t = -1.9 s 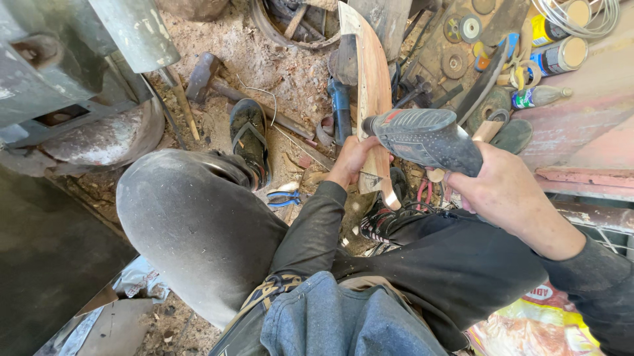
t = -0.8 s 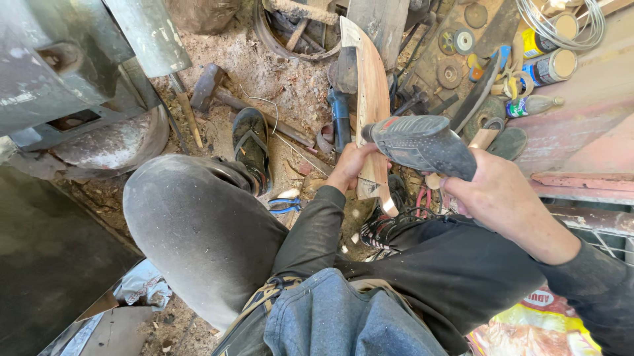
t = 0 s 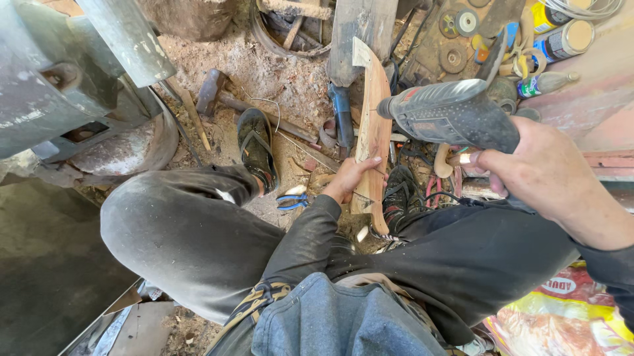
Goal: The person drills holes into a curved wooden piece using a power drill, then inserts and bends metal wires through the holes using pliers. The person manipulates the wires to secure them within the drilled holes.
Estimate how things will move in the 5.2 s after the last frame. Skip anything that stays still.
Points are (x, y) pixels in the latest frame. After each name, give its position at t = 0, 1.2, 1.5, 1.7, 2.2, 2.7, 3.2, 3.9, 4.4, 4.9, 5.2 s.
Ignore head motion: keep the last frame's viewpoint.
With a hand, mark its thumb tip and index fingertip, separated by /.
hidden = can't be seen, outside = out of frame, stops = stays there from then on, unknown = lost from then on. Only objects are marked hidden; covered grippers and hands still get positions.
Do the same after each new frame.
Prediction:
curved wooden knife sheath: (374, 134) (375, 135) (375, 135) (374, 135) (373, 136) (368, 119) (378, 46) (374, 122) (383, 118) (387, 54) (374, 38)
gray corded power drill: (456, 117) (442, 120) (428, 116) (428, 118) (423, 118) (542, 117) (553, 82) (564, 92) (558, 109) (532, 130) (493, 127)
left hand: (381, 159)/(384, 162) (382, 159)/(385, 164) (381, 159)/(385, 164) (381, 157)/(385, 162) (379, 158)/(383, 162) (377, 149)/(383, 151) (395, 21)/(410, 30) (345, 136)/(314, 111) (341, 163)/(331, 147) (374, 123)/(378, 107) (370, 101)/(379, 84)
right hand: (471, 155)/(482, 158) (461, 154)/(468, 143) (446, 150)/(451, 159) (447, 151)/(454, 157) (441, 153)/(448, 159) (554, 168)/(548, 165) (542, 148)/(535, 152) (553, 143)/(549, 140) (561, 160)/(554, 159) (538, 186)/(533, 183) (511, 188)/(509, 174)

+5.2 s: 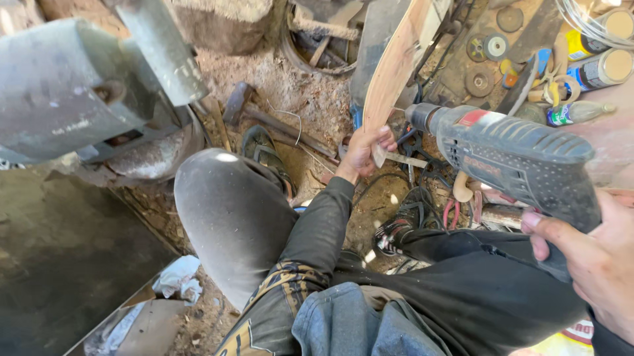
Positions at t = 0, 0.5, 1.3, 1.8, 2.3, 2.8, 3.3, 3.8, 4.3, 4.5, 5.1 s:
curved wooden knife sheath: (398, 61) (405, 62) (407, 62) (407, 61) (407, 60) (406, 61) (410, 61) (409, 60) (407, 84) stops
gray corded power drill: (515, 158) (454, 144) (449, 135) (447, 131) (440, 128) (424, 130) (432, 131) (440, 132) (481, 132) (465, 138) (461, 137)
left hand: (390, 122)/(401, 105) (390, 124)/(404, 126) (392, 125)/(406, 130) (393, 126)/(405, 129) (394, 125)/(405, 130) (396, 126)/(406, 128) (395, 130)/(403, 130) (395, 129)/(407, 132) (400, 141)/(406, 147) stops
right hand: (531, 222)/(530, 207) (482, 201)/(479, 190) (476, 175)/(488, 172) (473, 170)/(488, 159) (462, 168)/(481, 163) (442, 162)/(452, 155) (447, 178)/(452, 166) (462, 173)/(480, 172) (507, 179)/(509, 165) (492, 185)/(493, 173) (483, 176)/(486, 174)

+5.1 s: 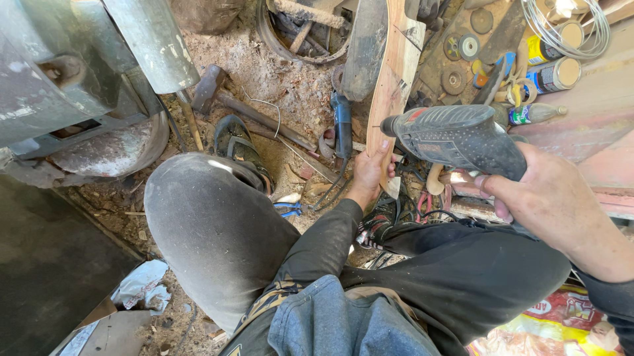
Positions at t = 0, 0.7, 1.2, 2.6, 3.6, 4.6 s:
curved wooden knife sheath: (392, 83) (393, 84) (392, 84) outside outside (415, 100)
gray corded power drill: (458, 138) (439, 138) (447, 138) (485, 113) (449, 108) (457, 108)
left hand: (387, 139)/(391, 147) (389, 142)/(392, 148) (386, 139)/(393, 148) (420, 90)/(403, 37) (404, 41)/outside (446, 60)/(454, 48)
right hand: (479, 178)/(479, 175) (458, 175)/(470, 164) (459, 178)/(469, 178) (478, 131)/(470, 128) (448, 115)/(436, 115) (399, 118)/(403, 79)

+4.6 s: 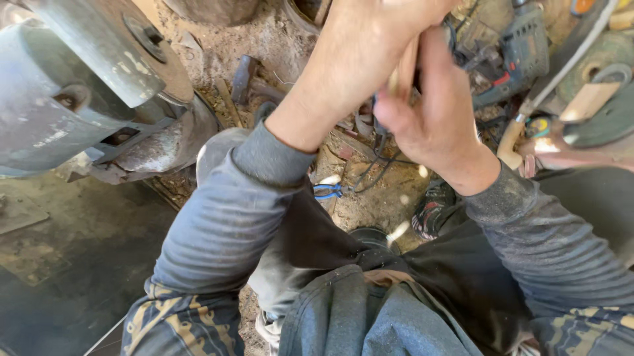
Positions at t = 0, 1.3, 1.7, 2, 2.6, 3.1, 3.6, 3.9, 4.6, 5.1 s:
curved wooden knife sheath: (404, 67) outside outside (419, 13) (424, 97) (494, 84) (510, 76) (501, 52) (499, 15) (481, 27)
bent piece of metal wire: hidden (490, 182) (500, 74) (468, 113) (456, 126) (489, 154) (534, 160) (437, 143) (434, 126) (492, 118)
left hand: (432, 10)/outside outside outside/(398, 18) (393, 53)/(411, 61) (380, 117)/(374, 129) (413, 149)/(404, 157) (427, 149)/(414, 153) (427, 143)/(409, 143) (426, 130)/(407, 126) (419, 129)/(398, 133)
right hand: (381, 94)/(398, 41) (432, 95)/(415, 98) (512, 87)/(497, 113) (483, 123)/(480, 127) (465, 136)/(461, 129) (441, 161)/(465, 173) (448, 164)/(475, 177) (446, 149)/(449, 170) (444, 140)/(435, 146) (440, 135)/(439, 134)

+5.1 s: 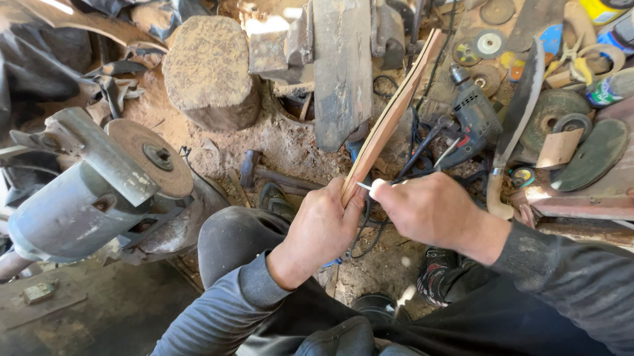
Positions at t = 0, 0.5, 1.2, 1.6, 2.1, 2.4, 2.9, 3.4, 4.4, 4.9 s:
curved wooden knife sheath: (391, 114) (387, 114) (367, 120) (365, 132) (360, 139) (352, 133) (349, 103) (338, 101) (338, 96) (306, 104)
bent piece of metal wire: (421, 178) (413, 178) (376, 191) (418, 186) (433, 181) (425, 189) (410, 203) (416, 202) hidden hidden
left hand: (363, 194)/(349, 199) (354, 195)/(342, 198) (367, 206)/(354, 203) (370, 210)/(357, 208) (376, 214)/(362, 213) (379, 217)/(360, 176) (383, 223)/(364, 159) (381, 223)/(365, 158) (381, 224)/(362, 159) (386, 236)/(355, 158)
right hand: (379, 197)/(383, 196) (368, 200)/(372, 200) (383, 202)/(385, 212) (388, 204)/(385, 200) (390, 209)/(389, 200) (400, 210)/(395, 219) (406, 212)/(399, 206) (419, 210)/(405, 219) (406, 216)/(398, 214) (407, 211)/(403, 204)

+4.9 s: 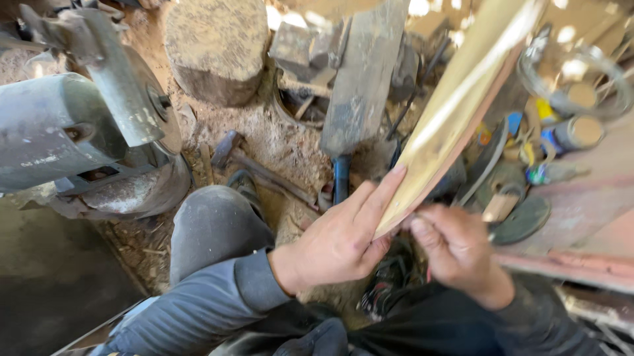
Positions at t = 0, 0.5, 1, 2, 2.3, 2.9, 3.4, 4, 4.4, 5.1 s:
curved wooden knife sheath: (466, 89) (375, 172) (249, 73) (262, 251) (309, 257) (345, 247) stops
bent piece of metal wire: hidden (416, 164) (367, 54) (315, 172) (360, 207) (389, 232) (407, 221) (409, 223) (408, 228) (409, 221)
blue-handled cutting pliers: hidden (313, 249) (288, 264) (377, 211) outside (376, 332) (367, 314) (371, 322) (371, 327) (367, 350)
left hand: (395, 241)/(398, 161) (351, 129)/(353, 125) (315, 106)/(306, 63) (323, 232)/(300, 185) (362, 259)/(350, 212) (346, 282)/(346, 289) (437, 274)/(430, 278) (437, 278)/(433, 282) (435, 285)/(429, 291) (429, 259)/(438, 270)
right hand: (413, 223)/(408, 217) (421, 167)/(421, 161) (287, 279)/(290, 280) (368, 212)/(371, 209) (412, 349)/(405, 338) (375, 348)/outside (375, 324)/(364, 346) (384, 328)/(374, 354) (388, 330)/(362, 325) outside

